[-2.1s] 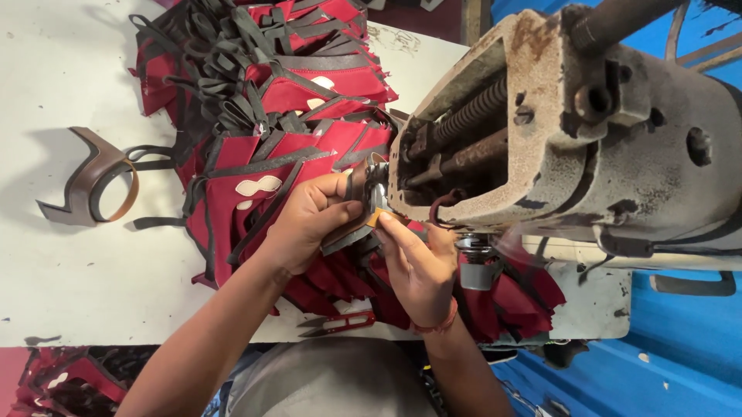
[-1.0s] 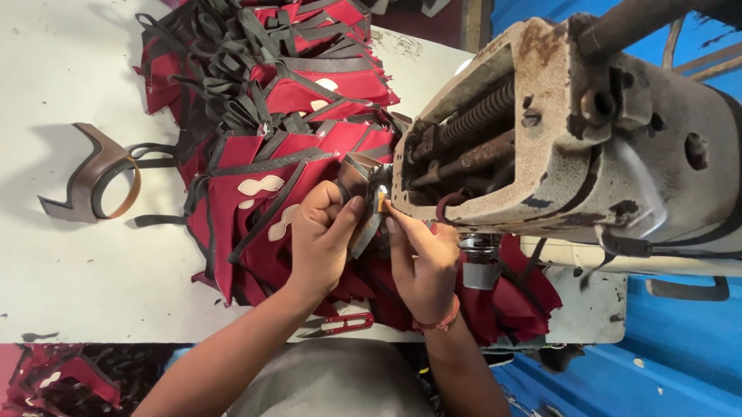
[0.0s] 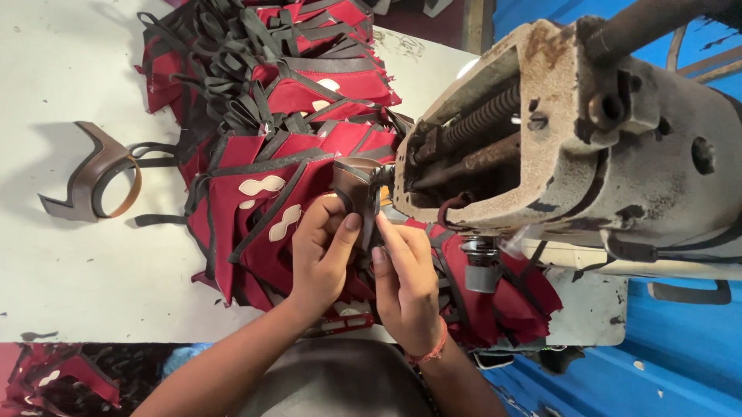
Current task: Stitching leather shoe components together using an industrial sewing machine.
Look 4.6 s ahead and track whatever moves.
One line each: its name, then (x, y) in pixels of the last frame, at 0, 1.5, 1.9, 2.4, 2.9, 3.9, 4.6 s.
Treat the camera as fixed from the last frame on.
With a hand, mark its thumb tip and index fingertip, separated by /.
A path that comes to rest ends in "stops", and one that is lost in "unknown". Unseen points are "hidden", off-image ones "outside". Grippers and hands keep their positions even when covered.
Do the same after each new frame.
brown leather sandal upper with tan strap: (357, 191) (363, 160) (341, 124) (265, 115) (379, 102) (370, 129) (370, 129)
brown leather sandal upper with tan strap: (92, 174) (92, 174) (92, 174) (92, 174) (92, 174) (335, 286) (321, 261)
left hand: (354, 219)/(355, 217) (355, 185)/(367, 175) (329, 153)/(337, 125) (290, 127)/(263, 96) (345, 99)/(354, 80) (335, 364)/(323, 299) (302, 273)/(325, 253)
right hand: (378, 250)/(381, 216) (383, 255)/(381, 222) (374, 296)/(372, 280) (383, 294)/(380, 277) (376, 298)/(372, 282) (368, 315)/(358, 275) (356, 338)/(350, 297)

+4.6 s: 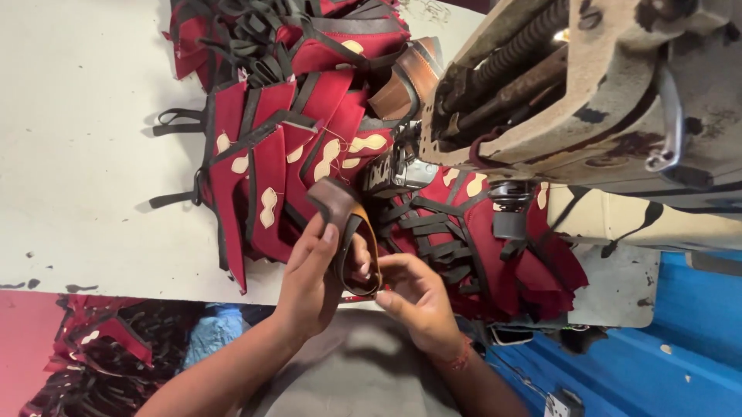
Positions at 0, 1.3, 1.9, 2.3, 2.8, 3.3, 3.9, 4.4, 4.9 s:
brown leather sandal upper with tan strap: (345, 226) (370, 239) (377, 239) (382, 233) (384, 250) (378, 252) (372, 255) (363, 282) (392, 260)
left hand: (330, 231)/(352, 214) (362, 288)/(366, 244) (366, 283)/(364, 255) (372, 289)/(378, 259) (373, 299)/(388, 277) (374, 292)/(375, 279) (360, 290)/(371, 273) (368, 345)/(372, 328) (379, 262)/(383, 255)
right hand: (380, 299)/(375, 261) (396, 273)/(415, 259) (412, 285)/(426, 273) (384, 294)/(385, 276) (389, 310)/(398, 300) (385, 306)/(390, 290) (414, 308)/(417, 298) (403, 284)/(383, 245) (394, 294)/(404, 263)

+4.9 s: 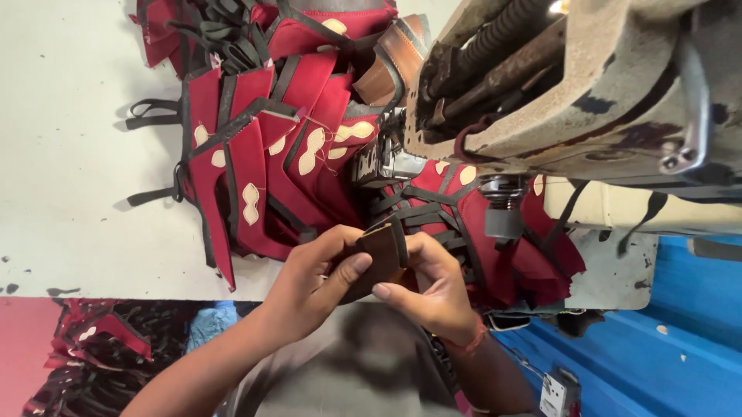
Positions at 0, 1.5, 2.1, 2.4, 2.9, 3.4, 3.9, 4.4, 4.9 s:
brown leather sandal upper with tan strap: (380, 257) (366, 183) (373, 178) (373, 171) (376, 158) (374, 150) (370, 161) stops
left hand: (365, 262)/(370, 253) (364, 166)/(373, 146) (355, 192)/(371, 164) (356, 183)/(376, 156) (361, 169)/(377, 145) (365, 159)/(378, 137) (371, 171)/(373, 148) (366, 197)/(365, 172) (374, 217)/(363, 182)
right hand: (382, 293)/(393, 261) (387, 209)/(400, 159) (391, 209)/(402, 159) (389, 211)/(401, 162) (396, 206)/(404, 171) (410, 189)/(409, 156) (419, 186)/(416, 176) (389, 204)/(403, 159) (393, 207)/(402, 163)

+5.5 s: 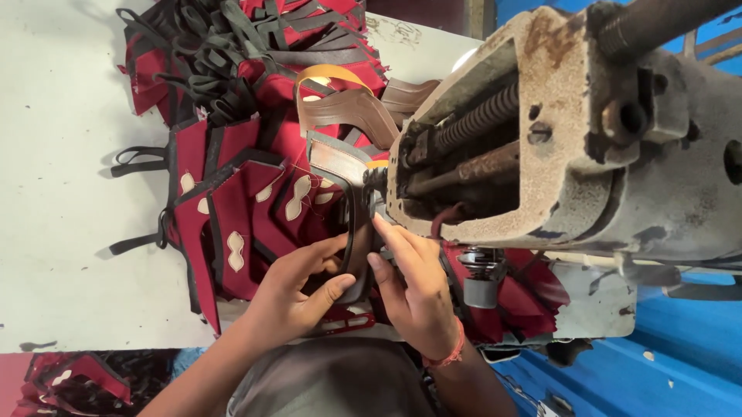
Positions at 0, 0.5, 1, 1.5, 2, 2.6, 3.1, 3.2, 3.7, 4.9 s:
brown leather sandal upper with tan strap: (345, 109) (345, 109) (345, 109) (345, 109) (345, 109) (345, 109) (387, 55) (387, 52) (381, 52) (341, 76)
brown leather sandal upper with tan strap: (354, 203) (357, 190) (360, 176) (363, 166) (365, 161) (369, 143) (376, 125) (379, 122) (379, 117) (377, 148)
left hand: (349, 284)/(345, 236) (353, 274)/(348, 222) (353, 248)/(352, 204) (356, 223)/(356, 177) (362, 213)/(361, 169) (361, 196)/(362, 155) (369, 182)/(368, 144) (371, 181)/(368, 145) (367, 179)/(367, 146) (357, 194)/(357, 185)
right hand: (373, 259)/(379, 219) (377, 256)/(382, 218) (378, 255)/(383, 214) (379, 254)/(384, 213) (397, 248)/(402, 223) (454, 192)/(461, 178) (474, 169)/(483, 158) (475, 178)/(483, 166) (482, 188)/(492, 175) (430, 209)/(450, 193)

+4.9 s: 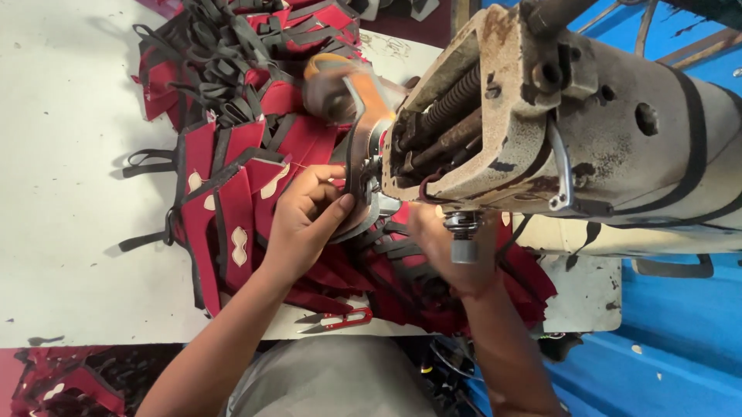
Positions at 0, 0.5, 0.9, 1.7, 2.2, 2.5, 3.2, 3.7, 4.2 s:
brown leather sandal upper with tan strap: (330, 90) (398, 103) stops
brown leather sandal upper with tan strap: (365, 156) (358, 198) stops
left hand: (347, 199)/(347, 191) (340, 204)/(334, 175) (362, 217)/(372, 193) (362, 235)/(360, 232) (360, 234)/(343, 205) (363, 225)/(345, 198) (353, 223)/(349, 213) (347, 229)/(343, 208) (351, 223)/(337, 209)
right hand: (416, 213)/(434, 197) (440, 229)/(445, 210) (393, 253)/(395, 242) (378, 247)/(391, 215) (397, 242)/(405, 225) (397, 243)/(410, 225) (380, 243)/(387, 222) stops

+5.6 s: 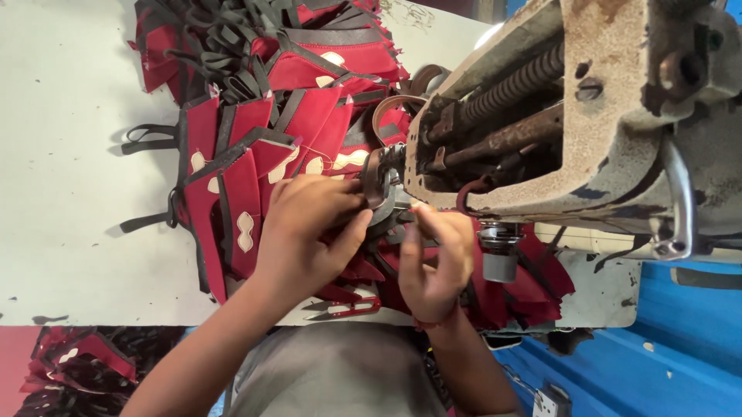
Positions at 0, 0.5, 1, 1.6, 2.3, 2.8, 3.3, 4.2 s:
right hand: (407, 225)/(417, 208) (393, 227)/(386, 209) (390, 228)/(384, 210) (396, 231)/(388, 211) (407, 227)/(415, 216) (407, 230)/(419, 214) (400, 234)/(407, 214) (390, 226)/(396, 206)

